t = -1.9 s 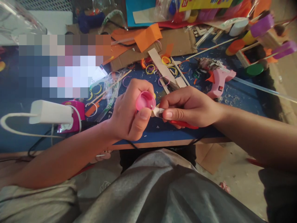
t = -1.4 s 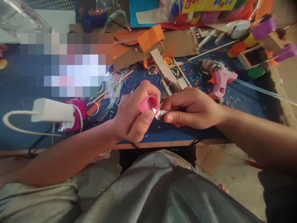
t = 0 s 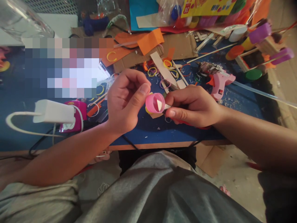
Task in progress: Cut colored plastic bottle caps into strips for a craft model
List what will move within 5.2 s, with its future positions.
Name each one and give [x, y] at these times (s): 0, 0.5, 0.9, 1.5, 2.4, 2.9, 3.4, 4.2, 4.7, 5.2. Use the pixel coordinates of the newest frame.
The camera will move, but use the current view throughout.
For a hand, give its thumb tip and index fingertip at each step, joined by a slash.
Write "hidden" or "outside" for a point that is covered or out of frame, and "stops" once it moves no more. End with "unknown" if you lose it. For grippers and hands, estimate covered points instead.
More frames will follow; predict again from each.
pink bottle cap: [155, 103] [155, 102] [156, 92] [158, 97] [159, 94] [160, 96] [160, 92] stops
red utility knife: [168, 108] [167, 107] [179, 115] [180, 117] [181, 118] [182, 117] [183, 117] [183, 114] stops
left hand: [144, 89]/[147, 87] [140, 89]/[148, 87] [164, 122]/[164, 83] [168, 122]/[171, 91] [168, 114]/[166, 85] [163, 115]/[170, 88] [171, 112]/[170, 84] [164, 110]/[170, 79] [164, 110]/[166, 81] [165, 104]/[171, 71]
right hand: [163, 125]/[170, 119] [164, 125]/[170, 118] [167, 111]/[171, 110] [172, 119]/[171, 115] [170, 121]/[171, 116] [170, 121]/[171, 116] [173, 119]/[172, 115] [171, 114]/[172, 110] [170, 114]/[172, 111] [172, 112]/[172, 111]

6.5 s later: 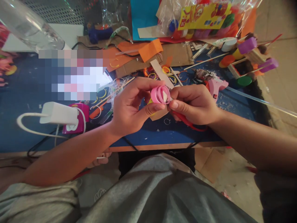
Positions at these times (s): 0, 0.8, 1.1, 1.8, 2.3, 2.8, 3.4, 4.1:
pink bottle cap: [160, 95] [159, 93] [160, 91] [159, 93] [160, 94] [147, 78] [157, 90] [155, 92]
red utility knife: [181, 116] [181, 115] [182, 115] [182, 115] [182, 117] [181, 117] [182, 100] [188, 103]
thin pink plastic ring strip: hidden hidden hidden hidden hidden [157, 79] [165, 91] [167, 82]
left hand: [165, 120]/[162, 85] [161, 105]/[165, 85] [160, 112]/[160, 81] [163, 107]/[161, 87] [160, 101]/[164, 87] [148, 96]/[144, 70] [165, 100]/[159, 85] [159, 90]/[161, 87]
right hand: [169, 112]/[171, 112] [172, 110]/[171, 110] [173, 109]/[171, 109] [172, 109]/[172, 110] [168, 114]/[172, 113] [167, 119]/[171, 113] [159, 104]/[171, 94] [170, 79]/[177, 86]

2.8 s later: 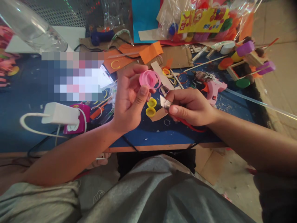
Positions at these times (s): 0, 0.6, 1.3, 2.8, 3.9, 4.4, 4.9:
pink bottle cap: [148, 79] [157, 91] [156, 93] [156, 98] [150, 83] [156, 91] [160, 97]
red utility knife: [181, 118] [182, 101] [188, 104] [190, 105] [190, 104] [182, 113] [184, 114]
thin pink plastic ring strip: [158, 81] [165, 93] [168, 83] [172, 97] [168, 74] [163, 73] [175, 80]
left hand: [148, 97]/[145, 72] [165, 101]/[159, 86] [159, 91]/[162, 89] [161, 92]/[163, 98] [149, 82]/[153, 79] [163, 103]/[151, 82] [171, 112]/[157, 90]
right hand: [167, 120]/[171, 114] [159, 105]/[171, 95] [170, 81]/[177, 87] [176, 95]/[184, 99] [178, 82]/[172, 73] [168, 98]/[167, 111] [171, 101]/[170, 115]

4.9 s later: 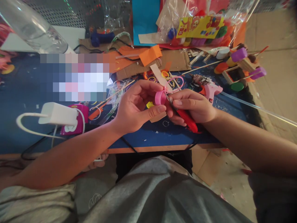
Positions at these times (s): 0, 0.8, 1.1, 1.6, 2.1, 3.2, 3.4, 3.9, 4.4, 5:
pink bottle cap: [161, 98] [162, 101] [160, 100] [153, 101] [145, 93] [141, 107] [140, 108] [145, 94] stops
red utility knife: [184, 115] [184, 115] [184, 115] [183, 118] [182, 119] [181, 113] [181, 113] [182, 114] [180, 115] [177, 112]
thin pink plastic ring strip: [175, 83] [175, 87] [174, 88] [168, 92] [157, 89] [140, 98] [139, 99] [132, 98] [150, 105] [154, 107]
left hand: [171, 113]/[157, 92] [170, 118]/[159, 97] [171, 113]/[158, 86] [168, 110]/[161, 88] [159, 93]/[150, 87] [146, 72]/[152, 104] [144, 71]/[149, 109] [140, 73]/[149, 112] [174, 97]/[152, 109] [162, 100]/[143, 100]
right hand: [171, 102]/[170, 116] [171, 101]/[172, 114] [169, 101]/[173, 115] [164, 105]/[171, 117] [163, 107]/[170, 119] [164, 97]/[167, 103] [164, 98]/[167, 103] [164, 99]/[167, 104] [162, 110]/[166, 107] [156, 118]/[164, 107]

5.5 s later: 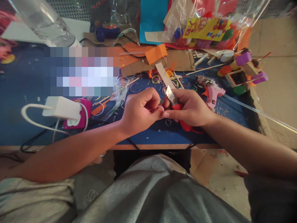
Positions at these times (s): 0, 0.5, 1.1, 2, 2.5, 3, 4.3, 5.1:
pink bottle cap: [149, 92] [149, 92] [149, 92] [157, 96] [156, 96] [155, 97] [136, 98] [136, 101]
red utility knife: [179, 110] hidden hidden [180, 82] [225, 98] [248, 96] stops
thin pink plastic ring strip: [162, 111] [158, 97] [133, 81] hidden hidden hidden hidden hidden
yellow bottle cap: [151, 108] [151, 108] [151, 108] [151, 108] [151, 108] [151, 108] [155, 113] [154, 104]
yellow bottle cap: [155, 102] [155, 102] [155, 102] hidden hidden hidden [155, 109] [154, 103]
left hand: [161, 108]/[150, 110] [161, 98]/[148, 101] [136, 84]/[130, 80] [160, 101]/[161, 93] [155, 103]/[160, 100] [156, 99]/[164, 91] [137, 100]/[147, 93] [137, 106]/[140, 94]
right hand: [159, 122]/[166, 108] [152, 104]/[163, 100] [155, 76]/[163, 82] [175, 93]/[175, 88] [186, 93]/[184, 78] [186, 96]/[182, 78] [156, 111]/[148, 113] [155, 108]/[147, 103]

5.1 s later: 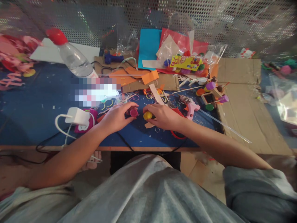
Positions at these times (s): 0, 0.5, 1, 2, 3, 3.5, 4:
pink bottle cap: [134, 112] [134, 111] [134, 111] [131, 109] [129, 96] [125, 103] [134, 102]
yellow bottle cap: [148, 116] [143, 108] [143, 108] [137, 109] hidden hidden hidden
yellow bottle cap: [148, 115] [144, 107] [143, 107] [137, 108] hidden hidden hidden
left hand: [134, 117]/[137, 107] [136, 116]/[136, 104] [136, 117]/[135, 104] [133, 114]/[131, 99] [134, 138]/[135, 133] stops
right hand: [148, 118]/[142, 114] [145, 109]/[139, 107] [145, 110]/[138, 107] [137, 113]/[130, 105] [131, 99]/[127, 95] [128, 107]/[125, 105] [138, 107]/[133, 102]

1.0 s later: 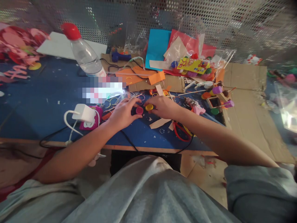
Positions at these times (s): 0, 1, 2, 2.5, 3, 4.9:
pink bottle cap: [139, 110] [136, 108] [135, 95] [131, 101] [140, 101] [137, 103]
yellow bottle cap: [149, 108] [143, 109] hidden hidden hidden [144, 103]
yellow bottle cap: [149, 107] [143, 108] hidden hidden hidden [144, 101]
left hand: [141, 116]/[141, 104] [138, 113]/[137, 98] [140, 137]/[141, 133] [138, 136]/[139, 132] [138, 136]/[140, 131] [137, 137]/[139, 133]
right hand: [150, 110]/[143, 106] [142, 113]/[136, 104] [136, 98]/[132, 94] [133, 106]/[130, 104] [143, 106]/[138, 101] [143, 69]/[143, 58]

